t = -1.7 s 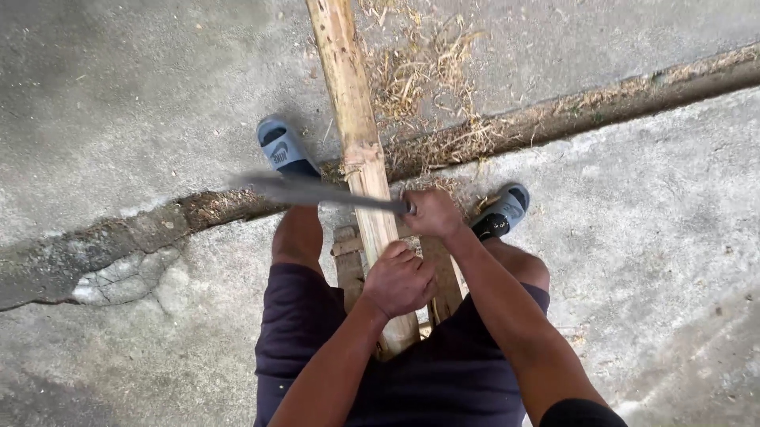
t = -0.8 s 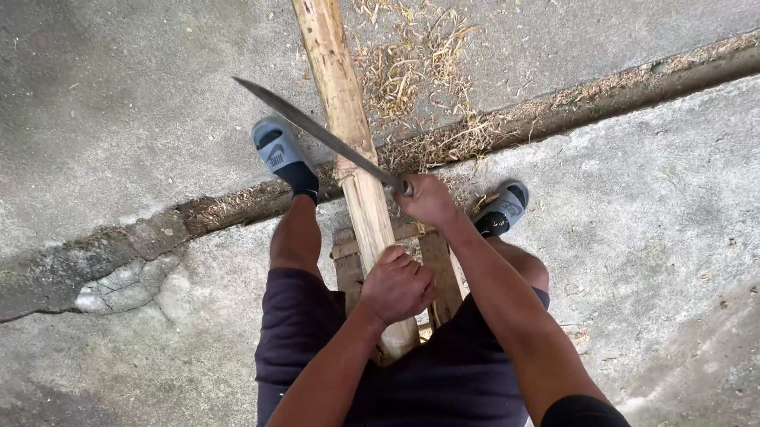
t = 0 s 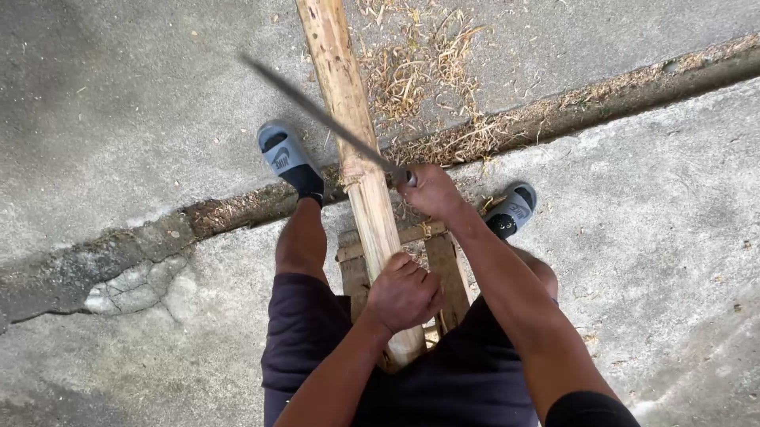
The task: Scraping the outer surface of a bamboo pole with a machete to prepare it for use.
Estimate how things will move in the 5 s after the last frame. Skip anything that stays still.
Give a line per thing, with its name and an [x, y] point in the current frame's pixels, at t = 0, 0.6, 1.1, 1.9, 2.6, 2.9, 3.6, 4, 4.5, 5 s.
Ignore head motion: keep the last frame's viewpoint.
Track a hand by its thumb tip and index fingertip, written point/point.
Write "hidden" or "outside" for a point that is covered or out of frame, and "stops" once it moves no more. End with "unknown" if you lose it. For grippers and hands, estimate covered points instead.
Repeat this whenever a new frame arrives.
machete with dark blade: [335, 127] [328, 189] [347, 130] [344, 139] [353, 174] [359, 207] [316, 30] [336, 102] [340, 131] [347, 160]
left hand: [438, 290]/[425, 291] [439, 290]/[425, 294] [439, 293]/[424, 297] [305, 144]/[283, 147] [316, 182]/[296, 189] [319, 220]/[296, 213] [287, 42]/[271, 54] [309, 117]/[283, 125] [317, 136]/[286, 145] [313, 148]/[285, 152]
right hand: [397, 185]/[402, 195] [396, 197]/[401, 204] [402, 184]/[414, 189] [407, 129]/[424, 130] [419, 165]/[428, 168] [396, 200]/[416, 181] [367, 34]/[401, 50] [377, 108]/[413, 122] [389, 146]/[418, 165] [388, 151]/[419, 167]

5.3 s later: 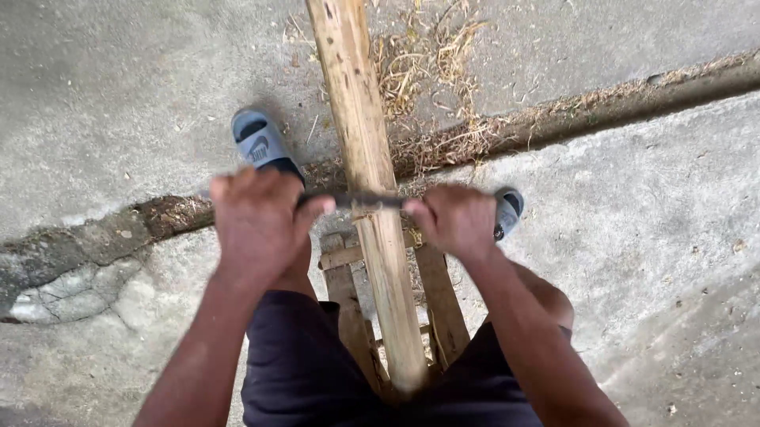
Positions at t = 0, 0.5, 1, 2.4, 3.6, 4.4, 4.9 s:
machete with dark blade: [360, 200] [353, 150] [341, 136] [359, 199] outside [361, 185] [319, 8]
left hand: [330, 179]/[286, 185] [331, 162]/[291, 157] [314, 139]/[273, 138] [323, 200]/[288, 200] [262, 12]/[224, 3] [343, 188]/[298, 197] unknown
right hand: [411, 190]/[433, 203] [411, 156]/[432, 173] [397, 146]/[423, 164] [409, 190]/[441, 204] [365, 4]/[393, 30] [419, 174]/[432, 184] [377, 20]/[387, 18]

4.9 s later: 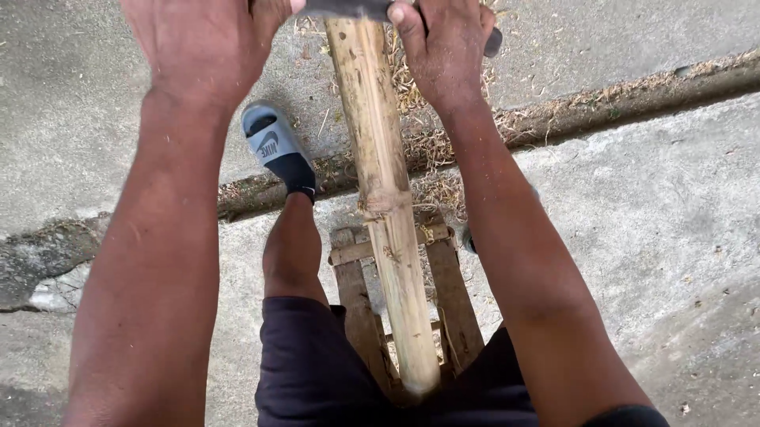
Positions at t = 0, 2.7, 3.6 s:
machete with dark blade: [338, 6] [362, 67] [375, 172]
right hand: [400, 19]/[408, 16] [420, 90]/[433, 112] [427, 182]/[435, 196]

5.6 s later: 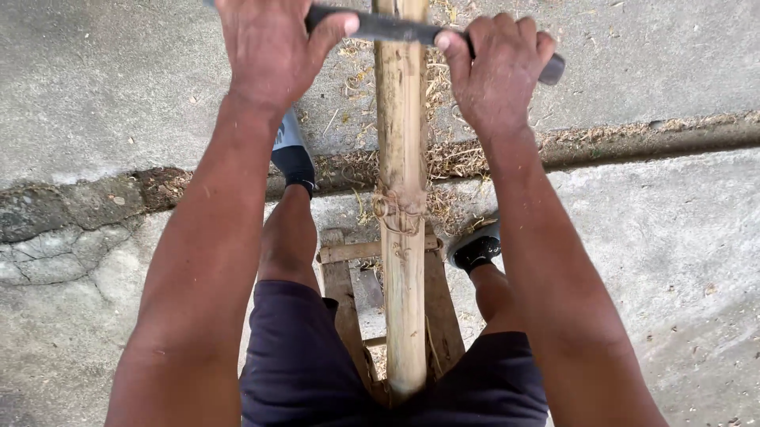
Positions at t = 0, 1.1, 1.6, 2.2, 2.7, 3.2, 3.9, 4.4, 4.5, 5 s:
machete with dark blade: [389, 28] [396, 55] [402, 165] [394, 60] [408, 188] [385, 15] [392, 123] [396, 40] [394, 110] [382, 124]
left hand: [348, 23]/[311, 28] [361, 55]/[322, 55] [367, 170]/[332, 163] [349, 69]/[306, 74] [373, 192]/[337, 188] [335, 6]/[308, 13] [379, 120]/[324, 117] [392, 42]/[359, 36] [394, 105]/[354, 91] [372, 136]/[326, 125]
right hand: [446, 37]/[470, 49] [457, 61]/[478, 66] [454, 164]/[476, 177] [443, 61]/[472, 69] [457, 191]/[479, 204] [443, 25]/[459, 31] [445, 134]/[455, 147] [436, 76]/[442, 95] [435, 136]/[440, 154] [433, 149]/[445, 165]

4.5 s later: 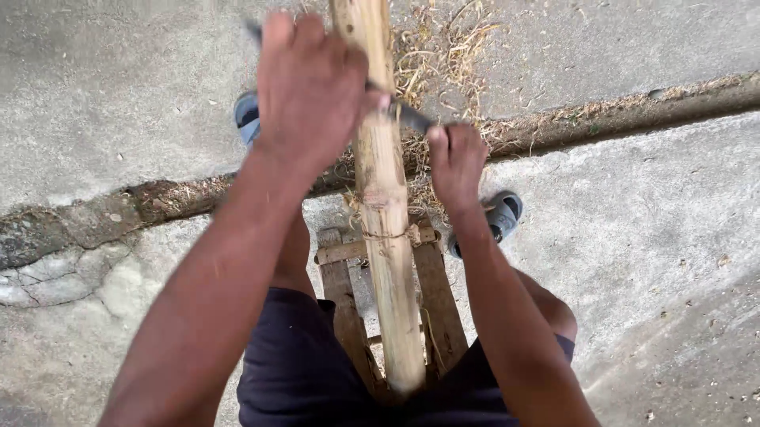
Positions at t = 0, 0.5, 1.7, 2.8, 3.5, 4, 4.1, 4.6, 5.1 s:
machete with dark blade: [389, 103] [378, 120] [384, 219] [378, 168] [377, 171] [395, 278] [396, 290] [339, 50] [357, 1]
left hand: [387, 100]/[345, 88] [367, 134]/[319, 126] [375, 221]/[331, 211] [360, 184]/[321, 172] [332, 184]/[301, 182] [362, 278]/[327, 276] [369, 293]/[334, 286] [333, 57]/[277, 47] [327, 26]/[289, 21]
right hand: [435, 127]/[443, 144] [434, 140]/[448, 156] [427, 229]/[434, 233] [425, 181]/[440, 184] [404, 179]/[433, 178] [426, 275]/[449, 275] [430, 289]/[450, 289] [398, 72]/[409, 94] [384, 12]/[391, 25]

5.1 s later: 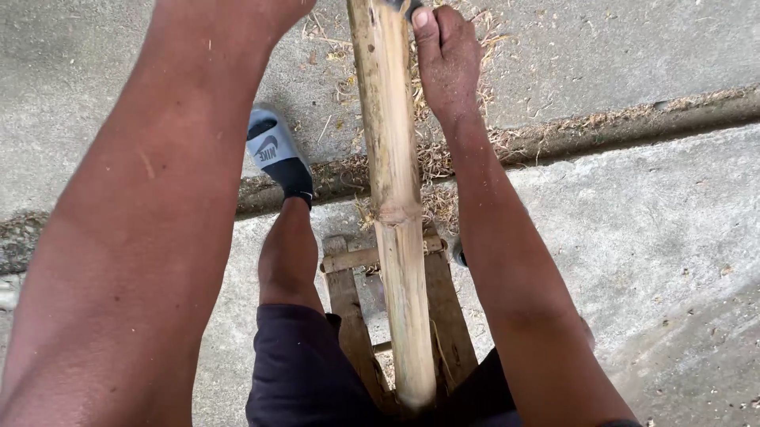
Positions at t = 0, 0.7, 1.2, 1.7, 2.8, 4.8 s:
machete with dark blade: [394, 4] [391, 202] outside [387, 196] [392, 79] [381, 42]
left hand: [365, 30]/[324, 24] [389, 201]/[345, 202] unknown
right hand: [421, 15]/[423, 28] [436, 209]/[438, 223] [432, 14]/[419, 21] [423, 203]/[426, 218] [407, 108]/[405, 124] [411, 74]/[410, 88]

